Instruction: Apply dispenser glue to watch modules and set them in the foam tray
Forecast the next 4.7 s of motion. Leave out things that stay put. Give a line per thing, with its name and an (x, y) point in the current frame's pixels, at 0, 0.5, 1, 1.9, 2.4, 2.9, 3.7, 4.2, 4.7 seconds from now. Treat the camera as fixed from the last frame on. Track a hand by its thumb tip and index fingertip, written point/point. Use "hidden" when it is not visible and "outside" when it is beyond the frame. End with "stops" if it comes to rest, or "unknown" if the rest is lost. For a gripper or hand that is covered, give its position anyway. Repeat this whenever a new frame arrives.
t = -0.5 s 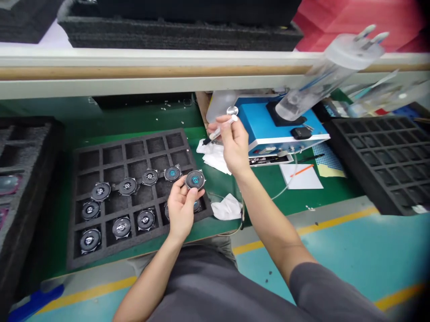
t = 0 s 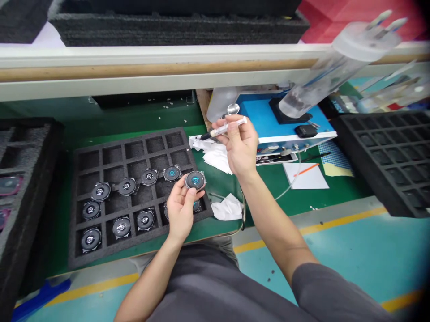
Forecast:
white syringe with black tip: (224, 129) (223, 133) (244, 134) (240, 159) (242, 159) (243, 159) (243, 158) (245, 157) (248, 137)
right hand: (230, 122)/(222, 120) (229, 127)/(219, 124) (276, 119)/(239, 123) (273, 139)/(257, 170) (286, 134)/(261, 170) (289, 130)/(259, 169) (288, 134)/(261, 168) (288, 134)/(260, 168) (260, 129)/(241, 127)

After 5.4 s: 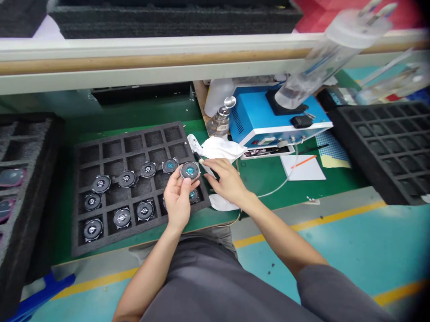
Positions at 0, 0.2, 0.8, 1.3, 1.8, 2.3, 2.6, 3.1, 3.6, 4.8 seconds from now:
round black watch module: (189, 171) (193, 169) (198, 166) (204, 165) stops
white syringe with black tip: (209, 170) (199, 154) stops
clear dispenser tube with nozzle: (269, 193) (269, 193) (275, 170) (251, 138) (246, 138) (245, 139) (245, 139) (245, 140) (251, 140) (250, 139)
left hand: (190, 176)/(184, 166) (193, 174)/(186, 163) (203, 173)/(193, 161) stops
right hand: (209, 175)/(202, 166) (282, 180)/(296, 177) (257, 173)/(255, 172) (230, 144)/(222, 146) (224, 146)/(219, 149) (223, 147)/(219, 150) (223, 146)/(219, 150) (222, 148)/(218, 151) (218, 149)/(214, 151) (222, 148)/(218, 150)

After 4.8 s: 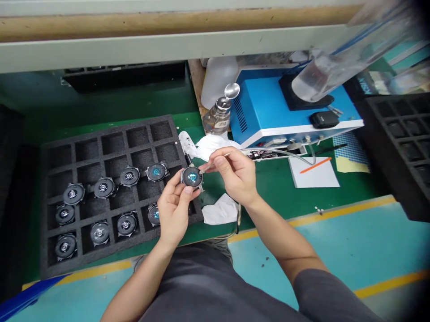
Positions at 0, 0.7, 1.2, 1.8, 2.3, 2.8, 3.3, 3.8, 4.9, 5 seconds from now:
clear dispenser tube with nozzle: (253, 150) (251, 151) (252, 151) (253, 152) (259, 148) (258, 149) (259, 150) (248, 157) (255, 148) (256, 147)
right hand: (216, 159)/(210, 160) (214, 159)/(209, 161) (213, 161)/(209, 164) (212, 162)/(207, 163) (210, 159)/(206, 160) (211, 159)/(206, 161) (211, 159)/(207, 161) (210, 166)/(207, 166) (209, 160)/(205, 161) (210, 157)/(205, 157)

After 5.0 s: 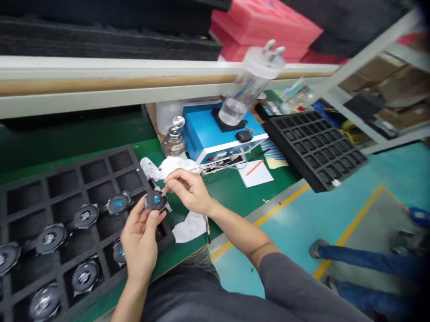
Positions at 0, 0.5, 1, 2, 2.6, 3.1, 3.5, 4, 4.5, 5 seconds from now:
clear dispenser tube with nozzle: (204, 168) (206, 165) (206, 169) (198, 176) (199, 176) (199, 176) (202, 172) stops

